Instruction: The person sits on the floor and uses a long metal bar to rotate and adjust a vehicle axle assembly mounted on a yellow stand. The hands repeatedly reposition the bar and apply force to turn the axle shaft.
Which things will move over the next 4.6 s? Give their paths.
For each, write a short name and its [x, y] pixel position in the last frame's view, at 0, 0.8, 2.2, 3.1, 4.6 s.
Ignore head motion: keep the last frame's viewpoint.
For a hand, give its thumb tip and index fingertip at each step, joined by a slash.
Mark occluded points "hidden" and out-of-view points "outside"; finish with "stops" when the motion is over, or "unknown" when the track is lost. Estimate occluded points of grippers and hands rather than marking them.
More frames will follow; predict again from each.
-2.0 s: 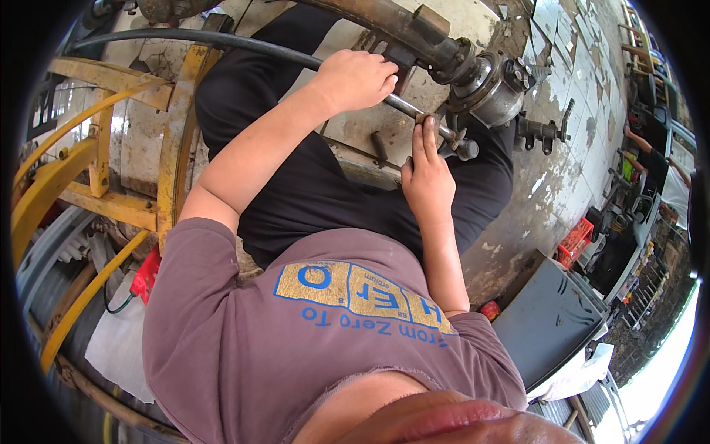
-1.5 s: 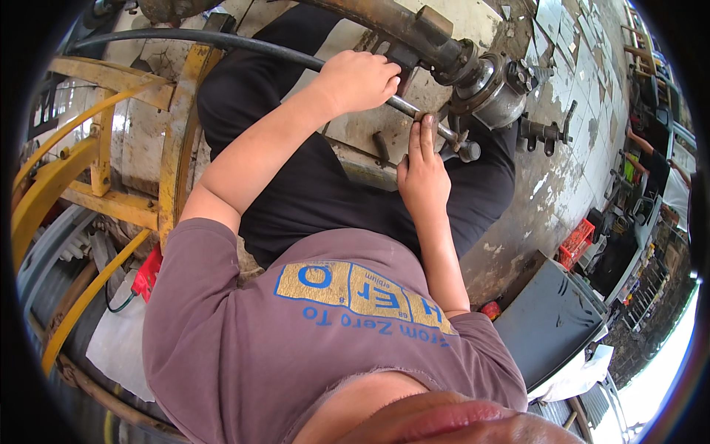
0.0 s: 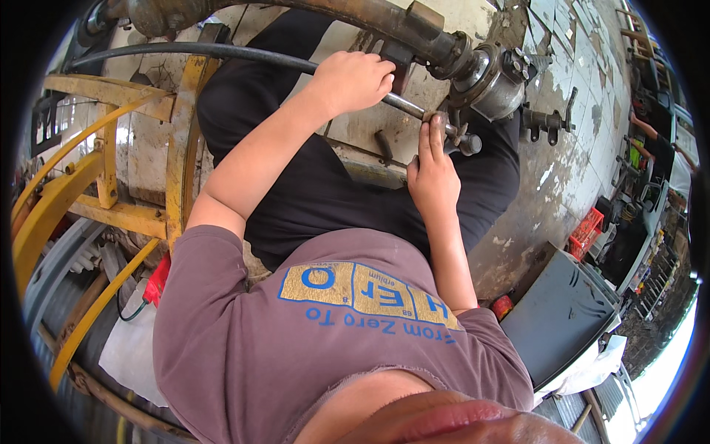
brown sandpaper strip: [435, 118] [419, 112] hidden [406, 90] hidden
left hand: [386, 77]/[385, 69] [386, 76]/[382, 70] [348, 68]/[355, 64] [351, 69]/[356, 65] [383, 76]/[378, 74]
right hand: [418, 162]/[426, 122] [404, 153]/[411, 114] [381, 152]/[387, 110] [387, 135]/[399, 95] [407, 125]/[419, 95]

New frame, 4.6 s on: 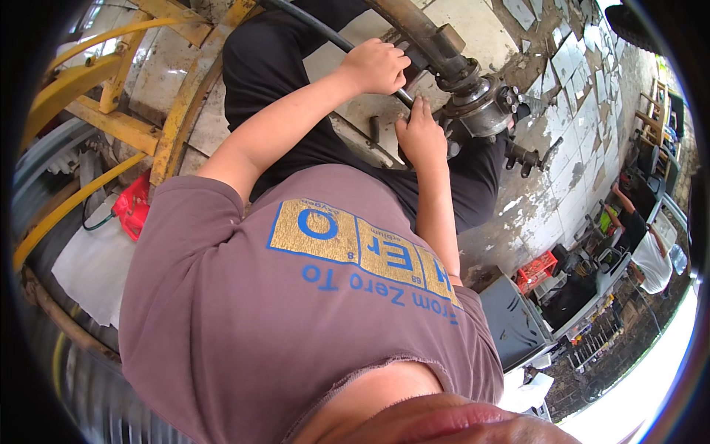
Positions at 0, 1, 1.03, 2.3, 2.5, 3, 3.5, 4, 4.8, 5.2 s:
brown sandpaper strip: hidden [412, 100] [409, 97] [413, 92] [405, 95] [407, 95] [406, 96] [403, 98] [404, 86] [406, 87]
left hand: [398, 72]/[394, 69] [401, 62]/[407, 53] [400, 62]/[406, 53] [395, 64]/[394, 55] [393, 65]/[390, 57] [398, 67]/[394, 59] outside outside outside [401, 56]/[402, 44]
right hand: [402, 117]/[421, 97] [398, 113]/[410, 102] [396, 111]/[409, 99] [396, 117]/[406, 97] [396, 117]/[404, 100] [403, 116]/[408, 108] [399, 117]/[409, 105] [399, 120]/[405, 113] [393, 111]/[412, 91] [395, 107]/[413, 98]

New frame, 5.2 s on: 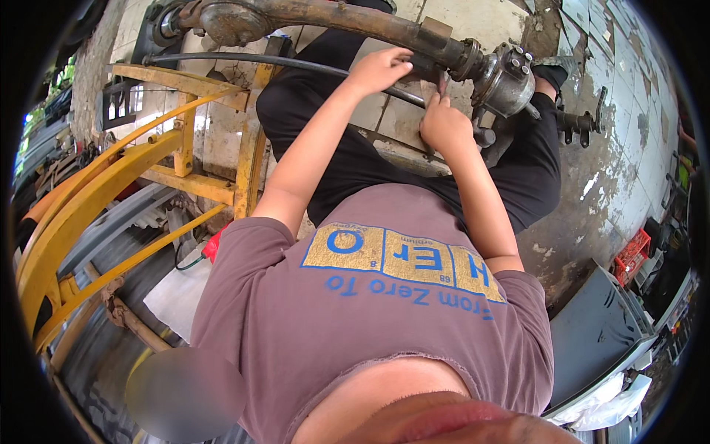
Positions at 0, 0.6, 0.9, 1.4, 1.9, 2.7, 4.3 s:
left hand: [409, 66]/[408, 54] [411, 79]/[404, 70] stops
right hand: [426, 116]/[442, 101] [434, 121]/[440, 102] [432, 122]/[437, 99] [434, 116]/[442, 97] [436, 113]/[443, 99] [434, 121]/[438, 116] [431, 121]/[432, 120]

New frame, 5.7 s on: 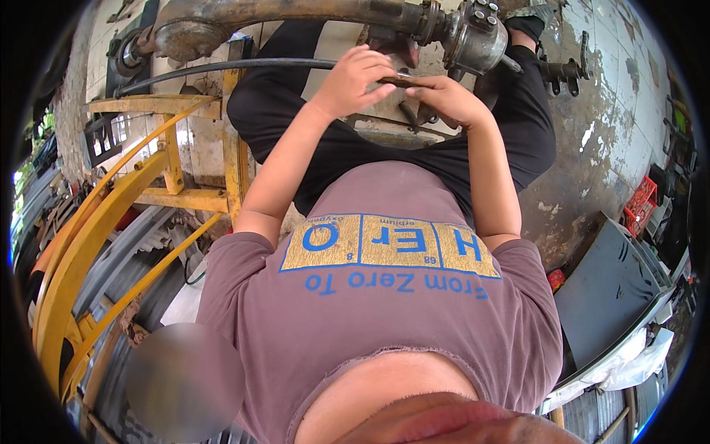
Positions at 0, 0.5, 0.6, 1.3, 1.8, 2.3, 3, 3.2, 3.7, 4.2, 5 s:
brown sandpaper strip: [402, 81] [419, 88] [419, 89] [412, 79] [416, 74] [404, 68] stops
left hand: [390, 86]/[395, 73] [413, 117]/[419, 117] [419, 122]/[425, 120] [375, 47]/[374, 40] [378, 52]/[375, 47] stops
right hand: [407, 93]/[398, 85] [419, 88]/[416, 63] [416, 79]/[411, 58] [419, 99]/[409, 76] [417, 96]/[414, 64] [405, 97]/[405, 59] [407, 99]/[410, 65] [408, 96]/[407, 62] [407, 88]/[411, 65] [413, 87]/[410, 62] [410, 94]/[405, 64]

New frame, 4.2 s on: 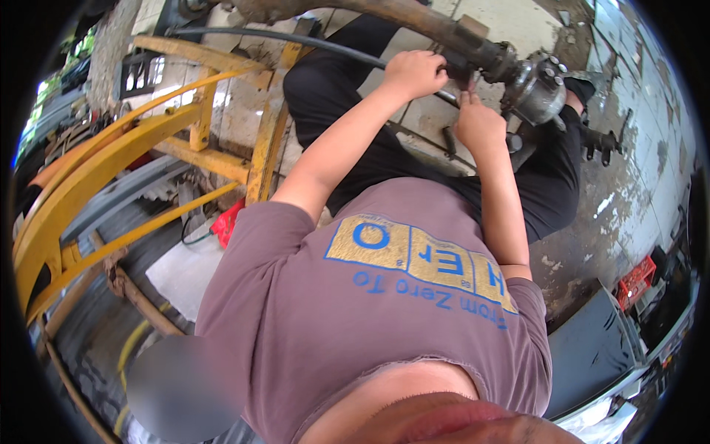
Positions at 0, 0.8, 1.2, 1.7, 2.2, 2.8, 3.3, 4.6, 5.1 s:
right hand: [467, 118]/[469, 93] [461, 123]/[464, 94] [464, 120]/[466, 98] [467, 125]/[475, 108] [465, 133]/[466, 129] [467, 126]/[470, 120] [462, 128]/[468, 117] [471, 123]/[472, 121] [476, 129]/[484, 122]

